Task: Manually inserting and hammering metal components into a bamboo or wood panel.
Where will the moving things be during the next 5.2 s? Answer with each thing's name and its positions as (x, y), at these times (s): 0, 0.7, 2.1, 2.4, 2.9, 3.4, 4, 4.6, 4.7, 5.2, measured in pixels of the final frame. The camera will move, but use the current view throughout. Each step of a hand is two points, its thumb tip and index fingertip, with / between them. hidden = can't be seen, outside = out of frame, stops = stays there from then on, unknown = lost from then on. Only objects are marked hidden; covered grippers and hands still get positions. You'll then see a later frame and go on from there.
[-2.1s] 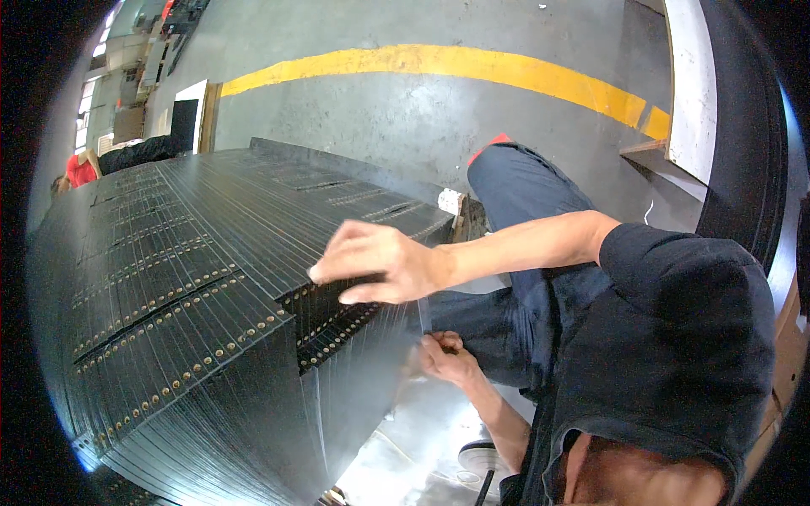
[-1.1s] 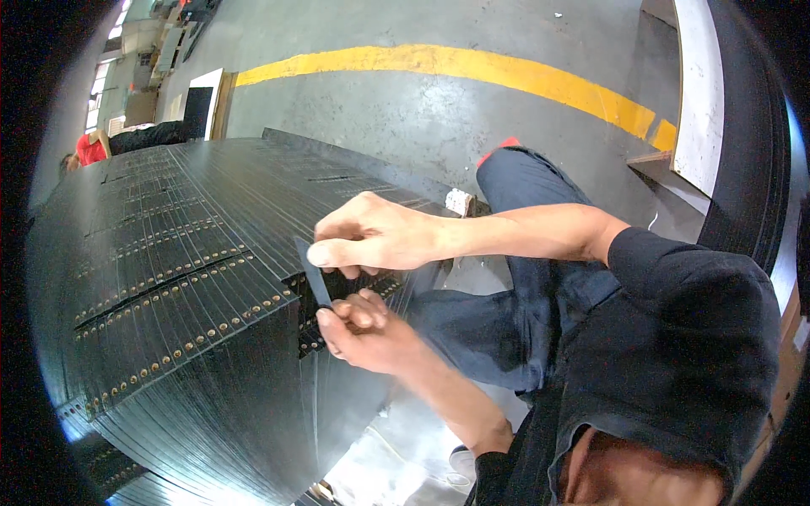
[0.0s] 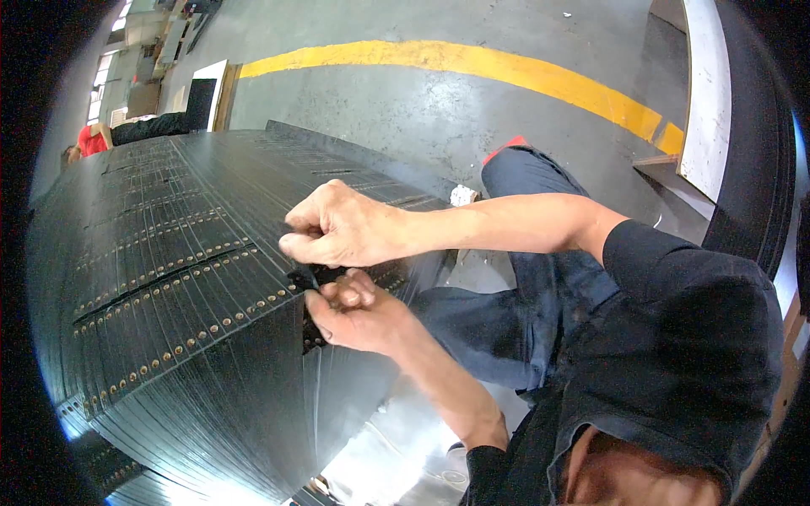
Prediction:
flat metal scraper blade: (305, 273) (352, 271) (420, 317) (417, 311) (335, 276) (353, 259) (344, 257) (364, 249) (396, 240) (431, 298)
left hand: (308, 298)/(336, 303) (360, 294)/(385, 289) (430, 337)/(451, 339) (425, 338)/(446, 341) (342, 301)/(370, 301) (355, 280)/(382, 285) (357, 277)/(383, 282) (364, 269)/(391, 271) (394, 258)/(414, 260) (430, 317)/(448, 324)
right hand: (289, 243)/(334, 241) (329, 247)/(360, 254) (358, 248)/(337, 227) (366, 235)/(363, 228) (317, 258)/(351, 268) (336, 234)/(372, 242) (335, 236)/(369, 239) (350, 232)/(379, 234) (385, 220)/(410, 228) (415, 239)/(388, 203)

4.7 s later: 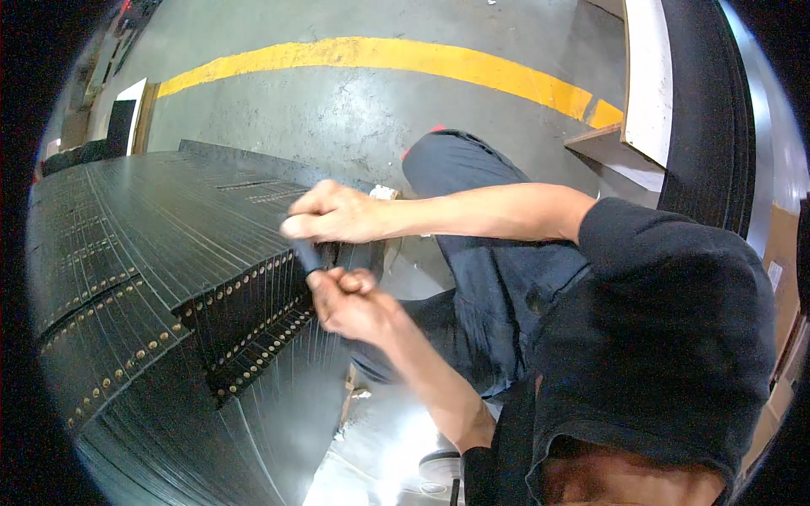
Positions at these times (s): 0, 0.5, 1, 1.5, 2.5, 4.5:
flat metal scraper blade: (308, 254) (360, 316) (353, 315) (360, 316) (360, 297) (357, 310)
left hand: (308, 276)/(332, 275) (363, 338)/(385, 342) (358, 343)/(381, 348) (363, 346)/(389, 342) (365, 327)/(389, 322) (360, 341)/(384, 343)
right hand: (290, 231)/(322, 237) (330, 249)/(295, 212) (297, 274)/(246, 224) (255, 297)/(202, 255) (254, 196)/(241, 176) (321, 247)/(278, 221)

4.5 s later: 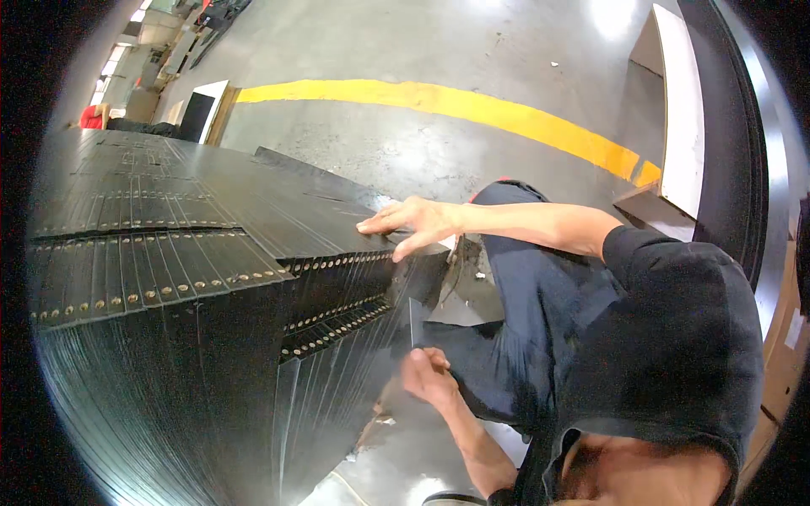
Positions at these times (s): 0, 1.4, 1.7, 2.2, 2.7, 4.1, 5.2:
flat metal scraper blade: (416, 324) (507, 333) (497, 310) hidden hidden (493, 268) (478, 265)
left hand: (413, 351)/(433, 359) (502, 330)/(489, 334) (483, 311)/(479, 318) (518, 334)/(511, 334) (538, 249)/(530, 251) (486, 268)/(479, 266) (472, 267)/(466, 267)
right hand: (398, 260)/(365, 228) (429, 222)/(414, 211) (405, 251)/(407, 225) (450, 453)/(311, 484) outside (440, 174)/(437, 166) (450, 191)/(446, 185)

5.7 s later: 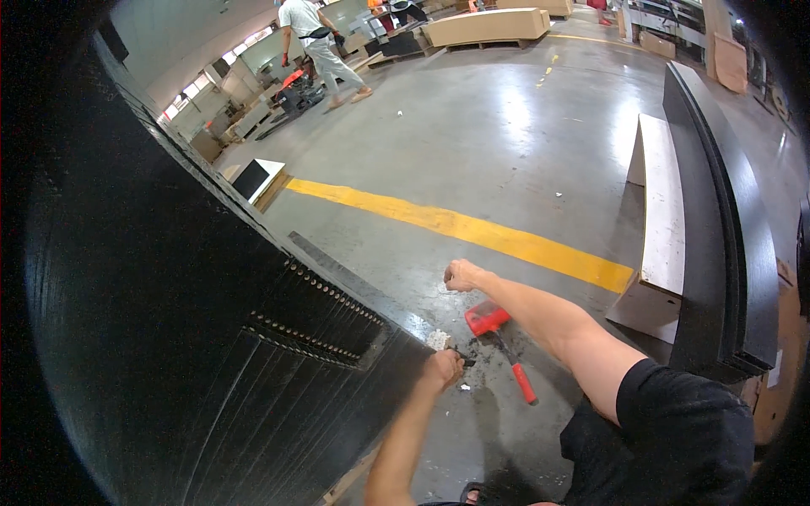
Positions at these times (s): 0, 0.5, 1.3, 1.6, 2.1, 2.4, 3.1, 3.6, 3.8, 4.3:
right hand: (449, 286)/(447, 283) (454, 285)/(449, 285) (447, 287)/(445, 283) (443, 288)/(441, 284) (442, 288)/(441, 285) (439, 281)/(435, 279) (428, 282)/(428, 281) (441, 282)/(440, 282) (434, 286)/(432, 286) (441, 278)/(437, 276)

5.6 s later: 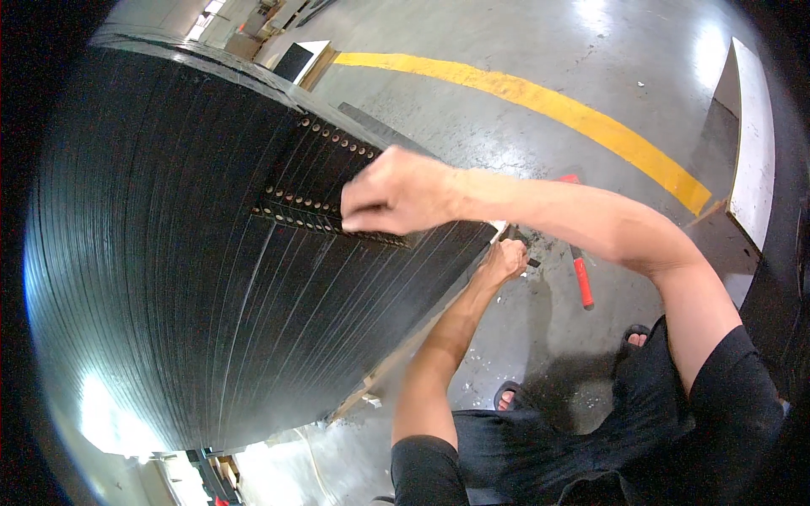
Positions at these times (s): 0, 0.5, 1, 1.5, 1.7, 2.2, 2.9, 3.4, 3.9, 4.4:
right hand: (351, 231)/(358, 217) (351, 159)/(346, 115) (343, 145)/(336, 116) (311, 116)/(306, 94) (311, 112)/(304, 97) (376, 170)/(346, 114) (440, 198)/(410, 159) (435, 183)/(415, 162) (433, 185)/(415, 161) (433, 194)/(412, 156)

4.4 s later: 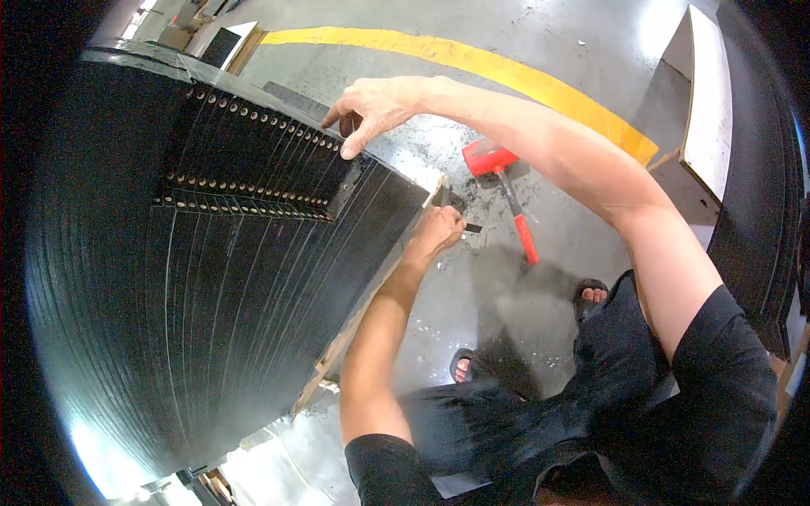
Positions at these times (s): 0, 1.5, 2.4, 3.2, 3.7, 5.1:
flat metal scraper blade: (472, 228) hidden hidden (486, 277) stops
red rubber mallet: (504, 187) (504, 187) (494, 197) (442, 317) (424, 339) (388, 355)
left hand: (464, 222)/(459, 223) (533, 218)/(535, 209) (554, 262)/(536, 245) (473, 307)/(488, 318) (487, 301)/(496, 303) (379, 362)/(368, 351)
right hand: (349, 160)/(327, 124) (463, 125)/(458, 119) (514, 176)/(488, 149) (483, 271)/(457, 233) (454, 312)/(431, 264) (452, 411)/(438, 401)

